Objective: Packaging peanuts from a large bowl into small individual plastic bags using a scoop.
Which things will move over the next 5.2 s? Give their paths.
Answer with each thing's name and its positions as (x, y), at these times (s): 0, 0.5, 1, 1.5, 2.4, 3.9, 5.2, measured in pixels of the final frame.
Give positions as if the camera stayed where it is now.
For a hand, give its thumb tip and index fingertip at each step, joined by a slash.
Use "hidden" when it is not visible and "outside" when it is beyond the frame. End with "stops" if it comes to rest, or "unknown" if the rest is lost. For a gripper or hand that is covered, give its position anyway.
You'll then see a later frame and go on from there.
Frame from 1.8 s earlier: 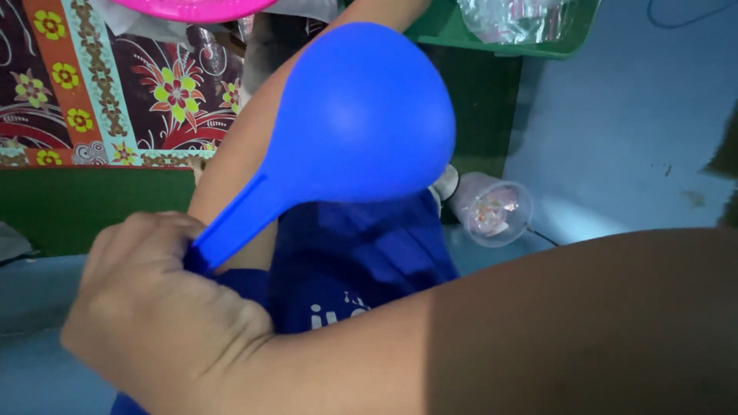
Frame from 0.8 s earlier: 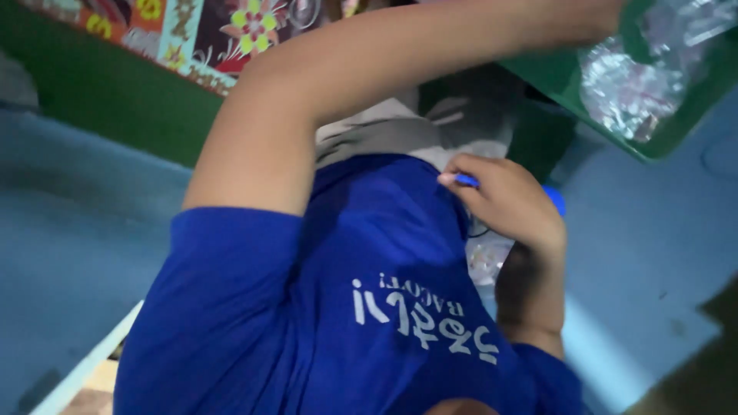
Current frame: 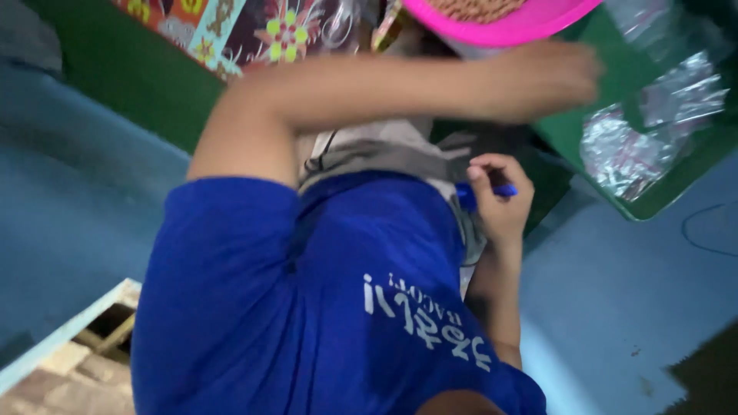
blue plastic scoop: (482, 193) (500, 183) (494, 189) (498, 185) (584, 216) (549, 20) (548, 173)
small clear zip bag: hidden (473, 146) (468, 158) (458, 139) (463, 111) outside (496, 140)
left hand: (570, 102)/(571, 100) (462, 158)/(465, 151) (467, 172)/(464, 163) (464, 165)/(458, 160) (442, 125)/(449, 122) outside (491, 132)/(488, 123)
right hand: (474, 175)/(476, 168) (463, 161)/(467, 158) (461, 164)/(476, 161) (476, 162)/(476, 163) (654, 215)/(612, 181) (555, 55)/(555, 30) (497, 148)/(524, 115)

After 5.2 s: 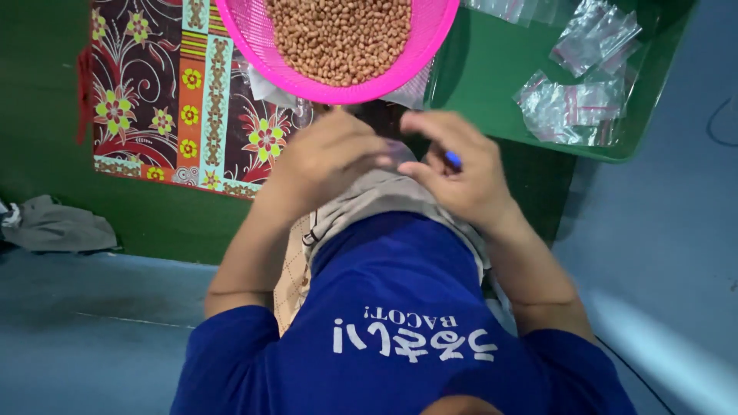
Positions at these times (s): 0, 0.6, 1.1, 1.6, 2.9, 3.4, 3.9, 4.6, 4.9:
blue plastic scoop: (452, 160) (447, 169) (483, 144) hidden (624, 138) (474, 165) (472, 185) (465, 166) (459, 170)
small clear zip bag: (395, 153) (400, 161) (417, 150) hidden hidden hidden hidden hidden hidden
small clear zip bag: hidden hidden hidden hidden (564, 64) (432, 171) (424, 149) (423, 157) (409, 149)
left hand: (388, 149)/(381, 143) (395, 156)/(397, 152) (404, 162)/(403, 138) (403, 179)/(403, 168) (410, 187)/(413, 178) (425, 175)/(422, 156) (405, 154)/(399, 133) (406, 174)/(406, 169) (410, 181)/(406, 177)
right hand: (402, 159)/(407, 124) (404, 160)/(406, 156) (441, 136)/(444, 139) outside/(703, 12) (582, 70)/(586, 65) (441, 151)/(444, 147) (444, 153)/(447, 147) (418, 169)/(437, 162) (411, 175)/(421, 167)

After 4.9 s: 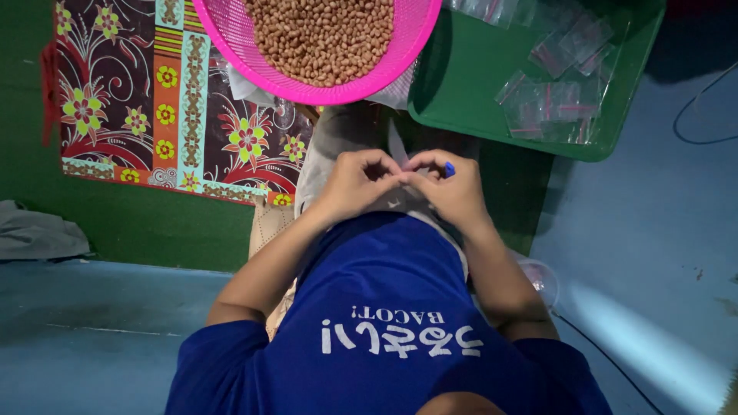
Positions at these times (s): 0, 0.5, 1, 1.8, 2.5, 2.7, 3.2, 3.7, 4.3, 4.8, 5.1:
blue plastic scoop: (449, 169) (463, 187) (464, 191) (469, 192) (470, 195) (473, 195) (470, 194) (477, 189) (483, 102) (453, 57) (406, 69)
small clear zip bag: (398, 150) (396, 155) (404, 168) (400, 183) (399, 187) (398, 189) (398, 187) (394, 174) (386, 176) (392, 184) (391, 180)
left hand: (400, 182)/(396, 178) (392, 170)/(386, 170) (389, 176)/(400, 177) (395, 191)/(397, 187) (392, 195)/(393, 188) (391, 192)/(395, 189) (393, 194)/(393, 190) (384, 185)/(391, 180) (379, 186)/(382, 182) (378, 185)/(382, 178) (378, 182)/(381, 175)
right hand: (401, 176)/(410, 168) (412, 172)/(414, 173) (410, 176)/(418, 177) (416, 179)/(419, 183) (416, 179)/(417, 183) (416, 180)/(417, 184) (416, 182)/(416, 186) (484, 135)/(460, 130) (588, 116)/(530, 100) (477, 94)/(475, 66) (408, 81)/(403, 56)

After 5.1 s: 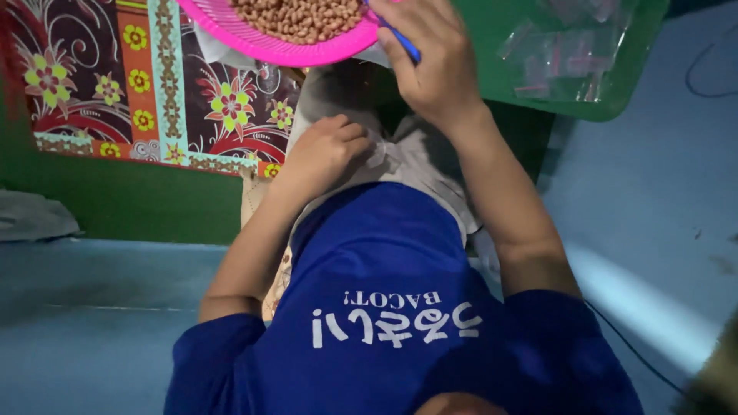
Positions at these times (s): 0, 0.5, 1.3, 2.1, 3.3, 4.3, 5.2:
blue plastic scoop: (378, 18) (379, 9) outside (355, 8) (327, 38) (345, 24) (346, 22)
small clear zip bag: (376, 150) (373, 150) (293, 53) (261, 22) (268, 16) (271, 28) (272, 27)
left hand: (362, 153)/(364, 144) (362, 151)/(361, 145) (281, 69)/(274, 58) (253, 29)/(251, 18) (259, 21)/outside (253, 36)/(257, 13) (255, 38)/(258, 17)
right hand: (383, 33)/(373, 1) (389, 24)/(379, 2) (417, 14)/outside (389, 34)/(380, 13) (370, 96)/(362, 74) (390, 97)/(382, 70) (392, 96)/(387, 67)

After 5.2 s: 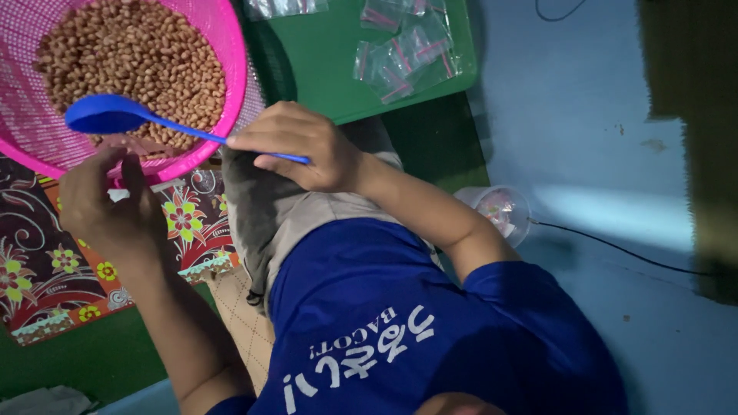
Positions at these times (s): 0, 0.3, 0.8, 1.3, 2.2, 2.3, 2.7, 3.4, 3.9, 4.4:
blue plastic scoop: (179, 128) (261, 73) (271, 78) (328, 159) (304, 175) (312, 174) (338, 165) (331, 165) (372, 107) outside
small clear zip bag: (138, 148) (129, 151) (91, 161) (153, 178) (269, 194) (270, 193) (273, 187) (269, 192) hidden hidden
left hand: (129, 162)/(118, 147) (121, 155)/(103, 146) (67, 157)/(43, 160) (169, 179)/(151, 161) (258, 197)/(257, 193) (262, 196)/(261, 190) (267, 191)/(267, 184) (267, 194)/(265, 189) (265, 199)/(248, 167) (260, 215)/(256, 205)
right hand: (256, 165)/(236, 145) (314, 102)/(296, 75) (369, 90)/(339, 69) (334, 110)/(326, 123) (271, 193)/(268, 188) (272, 193)/(270, 187) (276, 188)/(276, 183) (270, 197)/(274, 189) (417, 38)/(412, 44) outside

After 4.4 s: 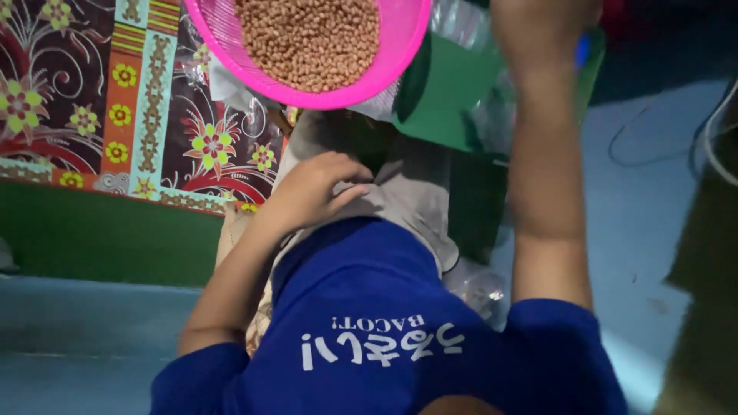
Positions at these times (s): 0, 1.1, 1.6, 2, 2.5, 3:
blue plastic scoop: (581, 50) (554, 169) (475, 189) (442, 189) stops
small clear zip bag: hidden (494, 125) (413, 169) (387, 198) (390, 185) (393, 186)
left hand: (366, 191)/(365, 180) (367, 201)/(366, 190) (399, 217)/(404, 152) (379, 208)/(384, 183) (373, 190)/(376, 180) (373, 190)/(373, 180)
right hand: (536, 0)/outside (492, 127)/(520, 132) (428, 188)/(444, 178) (398, 200)/(400, 192) (409, 190)/(412, 183) (412, 194)/(418, 188)

